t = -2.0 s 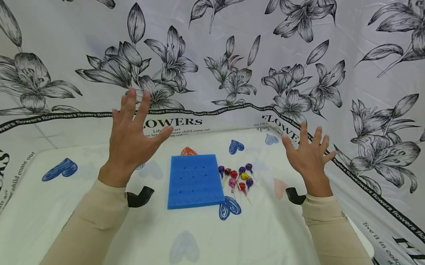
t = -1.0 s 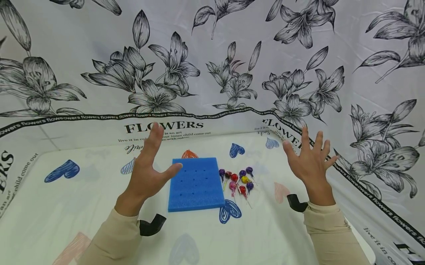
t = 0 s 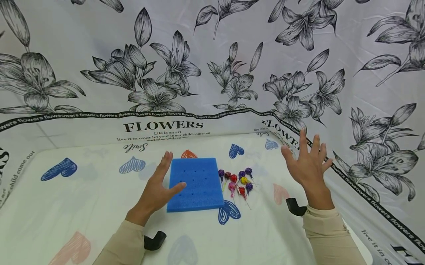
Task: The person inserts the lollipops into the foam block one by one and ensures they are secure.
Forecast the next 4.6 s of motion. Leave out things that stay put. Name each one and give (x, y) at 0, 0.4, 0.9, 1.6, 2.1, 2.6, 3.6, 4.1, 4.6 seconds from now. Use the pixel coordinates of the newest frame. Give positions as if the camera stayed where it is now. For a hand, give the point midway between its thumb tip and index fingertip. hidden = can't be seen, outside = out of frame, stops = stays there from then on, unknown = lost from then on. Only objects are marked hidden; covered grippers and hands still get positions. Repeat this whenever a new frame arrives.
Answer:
left hand: (173, 169) (173, 175) (173, 181) (175, 189) stops

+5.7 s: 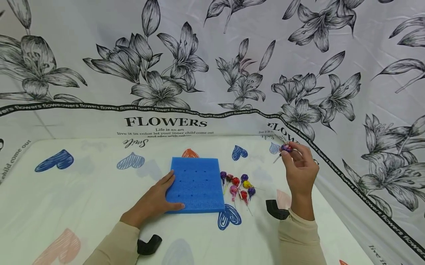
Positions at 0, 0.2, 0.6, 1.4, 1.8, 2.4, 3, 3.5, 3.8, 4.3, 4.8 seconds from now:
purple lollipop: (286, 148) (293, 149) (301, 153) (253, 142) (226, 141) (204, 142) (192, 153) (189, 158) (187, 161) stops
right hand: (282, 149) (291, 151) (297, 154) (249, 141) (224, 141) (199, 142) (186, 152) (182, 158) (181, 161) (179, 164) (188, 155)

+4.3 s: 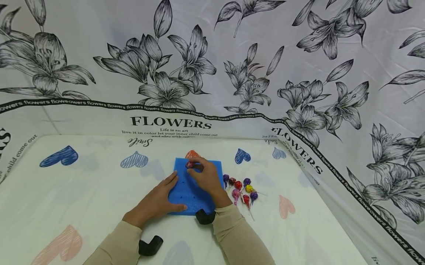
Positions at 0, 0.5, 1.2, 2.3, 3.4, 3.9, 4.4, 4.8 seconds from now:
purple lollipop: (246, 182) (246, 182) (246, 182) (246, 182) (246, 182) (248, 182) (257, 173) (271, 161)
right hand: (183, 165) (193, 156) (233, 147) (265, 150) (245, 170) (242, 176) (250, 168) (264, 160)

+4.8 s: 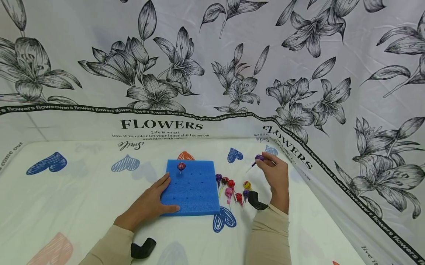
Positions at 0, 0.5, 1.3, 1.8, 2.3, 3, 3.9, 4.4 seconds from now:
purple lollipop: (260, 158) (270, 151) (261, 144) (238, 141) (217, 144) (200, 156) (195, 164) (193, 166)
right hand: (255, 158) (265, 152) (259, 144) (235, 141) (213, 145) (193, 155) (189, 163) (187, 166)

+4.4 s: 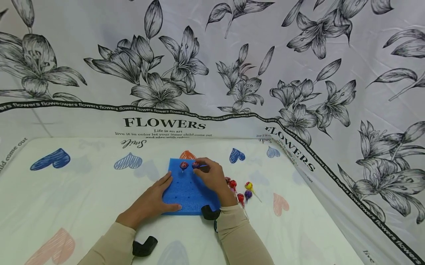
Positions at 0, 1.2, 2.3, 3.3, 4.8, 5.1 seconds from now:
yellow lollipop: (249, 186) (249, 186) (249, 186) (249, 186) (268, 157) (275, 151)
right hand: (189, 166) (212, 151) (261, 153) (245, 175) (265, 156) (272, 151)

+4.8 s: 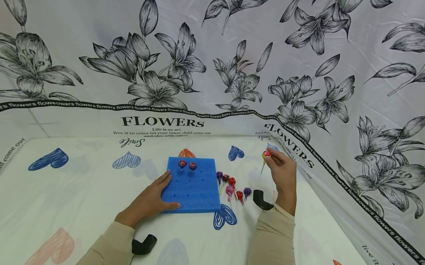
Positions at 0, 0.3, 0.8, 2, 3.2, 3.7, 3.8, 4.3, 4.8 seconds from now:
yellow lollipop: (266, 155) (273, 148) (260, 143) (212, 150) (204, 162) stops
right hand: (264, 153) (270, 148) (257, 144) (207, 151) (198, 162) (206, 157) (210, 155) (223, 153) (224, 157)

